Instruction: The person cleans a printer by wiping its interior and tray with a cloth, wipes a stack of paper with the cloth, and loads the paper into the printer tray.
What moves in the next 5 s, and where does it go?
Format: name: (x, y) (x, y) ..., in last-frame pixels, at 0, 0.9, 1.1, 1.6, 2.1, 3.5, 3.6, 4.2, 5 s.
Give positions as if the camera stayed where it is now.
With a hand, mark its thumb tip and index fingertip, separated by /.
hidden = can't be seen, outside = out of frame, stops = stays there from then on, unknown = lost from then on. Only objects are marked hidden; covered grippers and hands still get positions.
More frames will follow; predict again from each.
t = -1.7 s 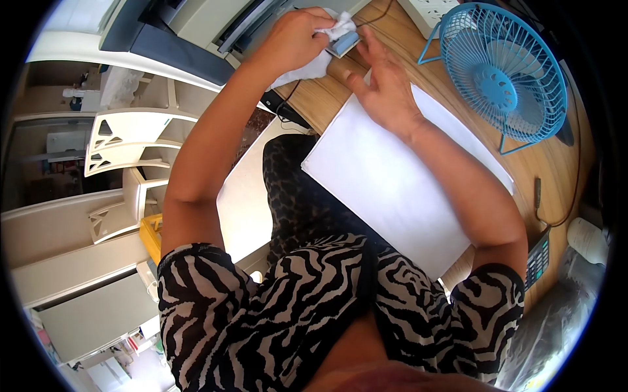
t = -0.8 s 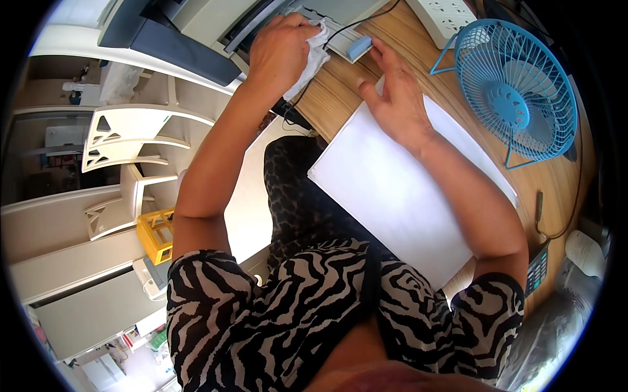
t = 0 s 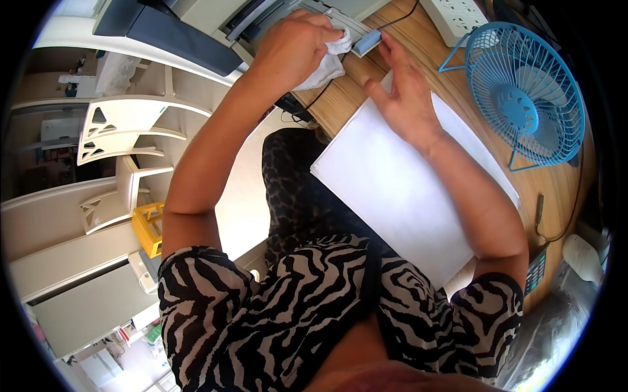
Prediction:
white cloth: (328, 61) (323, 101) (327, 111) (330, 85) (345, 69) (345, 45) (346, 45) (323, 53) (319, 55)
black cable: (391, 24) (391, 24) (391, 24) (396, 71) (382, 63) stops
left hand: (313, 43)/(334, 30) (321, 77)/(331, 67) (325, 87)/(337, 73) (317, 72)/(321, 45) (329, 84)/(340, 58) (333, 62)/(331, 51) (333, 60)/(330, 49) (310, 52)/(311, 36) (306, 38)/(318, 29)
right hand: (368, 79)/(386, 35) (366, 76)/(386, 34) (371, 61)/(383, 31) (404, 45)/(397, 36) (385, 51)/(378, 37) stops

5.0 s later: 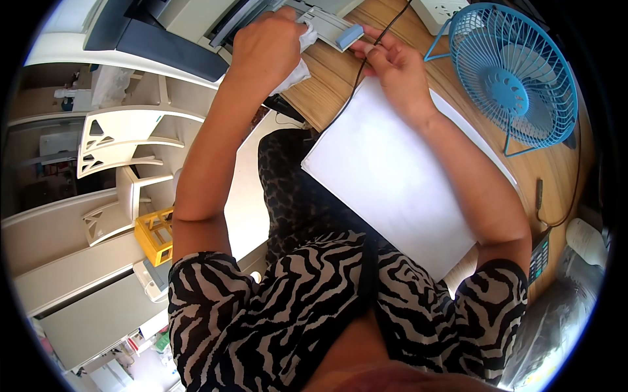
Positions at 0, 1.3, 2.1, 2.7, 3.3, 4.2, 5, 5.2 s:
white cloth: (302, 54) (316, 49) (321, 50) (320, 44) (322, 44) (310, 42) (333, 59) (351, 43)
left hand: (288, 39)/(300, 29) (325, 22)/(343, 14) (328, 25)/(348, 19) (332, 20)/(358, 19) (331, 17)/(357, 19) (292, 23)/(311, 15) (322, 68)/(329, 46) (335, 68)/(353, 43)
right hand: (366, 48)/(361, 31) (367, 47)/(361, 31) (373, 47)/(372, 24) stops

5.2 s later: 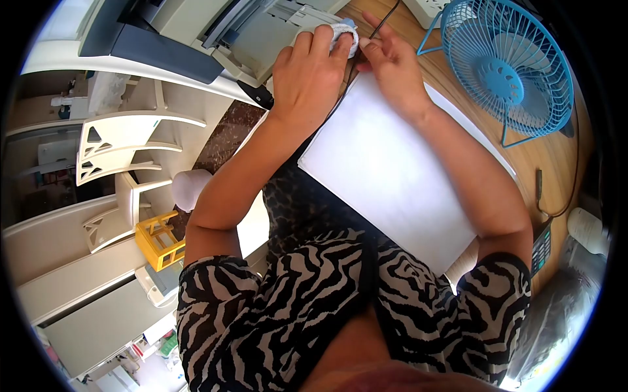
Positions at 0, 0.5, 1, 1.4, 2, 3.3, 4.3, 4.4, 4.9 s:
white cloth: (341, 39) (332, 49) (331, 56) (335, 77) (343, 81) (343, 80) (352, 113) (300, 133) (304, 127)
black cable: (361, 49) (360, 53) (361, 52) (384, 24) (413, 18) (411, 19) (389, 37) (377, 44) (346, 67)
left hand: (327, 65)/(344, 39) (317, 65)/(331, 45) (312, 69)/(326, 49) (330, 83)/(336, 72) (314, 35)/(332, 38) (319, 43)/(331, 45) (369, 121)/(367, 91) (383, 159)/(393, 129) (383, 157)/(397, 131)
right hand: (361, 40)/(363, 18) (359, 40)/(351, 27) (357, 39)/(351, 26) (343, 26)/(345, 23) (338, 18)/(338, 30) (331, 18)/(331, 33) (376, 31)/(373, 30) (369, 30)/(360, 32) unknown

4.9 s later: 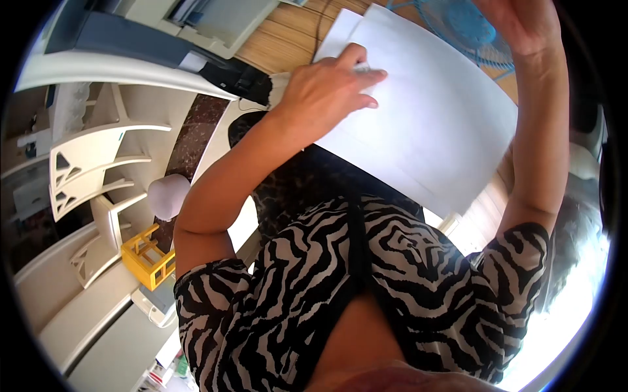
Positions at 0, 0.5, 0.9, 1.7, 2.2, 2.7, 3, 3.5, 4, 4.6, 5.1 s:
white cloth: (285, 86) (310, 92) (343, 102) (232, 30) (233, 42) (259, 6) outside (247, 23) (192, 28) outside (200, 32)
black cable: (320, 24) (302, 24) stops

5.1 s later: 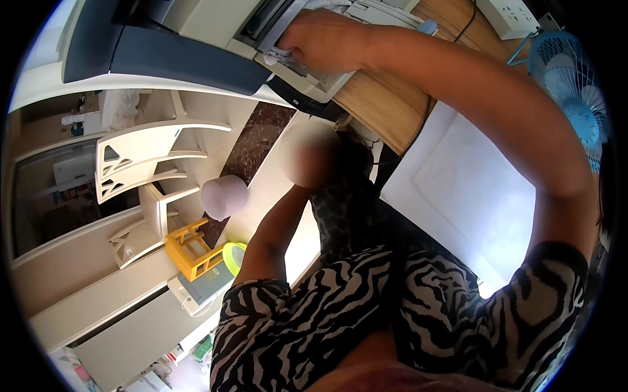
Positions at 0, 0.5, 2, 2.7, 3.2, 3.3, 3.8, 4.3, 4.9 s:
white cloth: (283, 57) (355, 22) (274, 52) (276, 49) (313, 57) (321, 57) (305, 62) (317, 61) (361, 32)
right hand: (293, 55)/(295, 52) outside (290, 55)/(284, 58) (293, 56)/(293, 61) (354, 59)/(348, 65) (366, 58)/(357, 65) (338, 77)/(328, 82) (349, 99)/(343, 97) outside

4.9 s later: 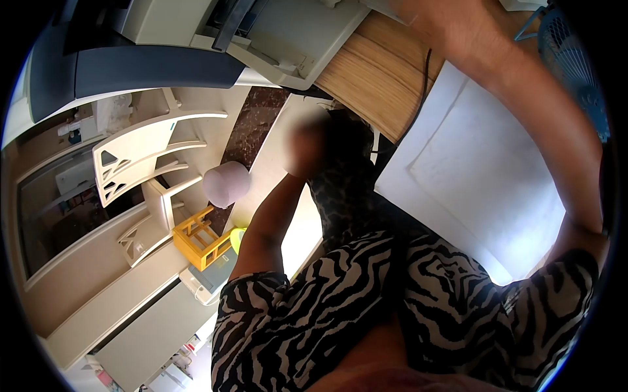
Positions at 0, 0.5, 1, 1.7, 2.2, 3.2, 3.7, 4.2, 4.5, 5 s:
white cloth: (329, 3) (291, 37) outside (319, 0) (296, 13) (342, 24) (304, 20) (335, 7) (328, 13) (324, 5)
right hand: outside (329, 81)/(310, 70) (315, 86)/(301, 68) (310, 89)/(300, 62) (291, 51)/(299, 50) outside/(321, 0) (337, 70)/(324, 67) (328, 74)/(317, 67) (319, 73)/(306, 69) (316, 67)/(306, 67)

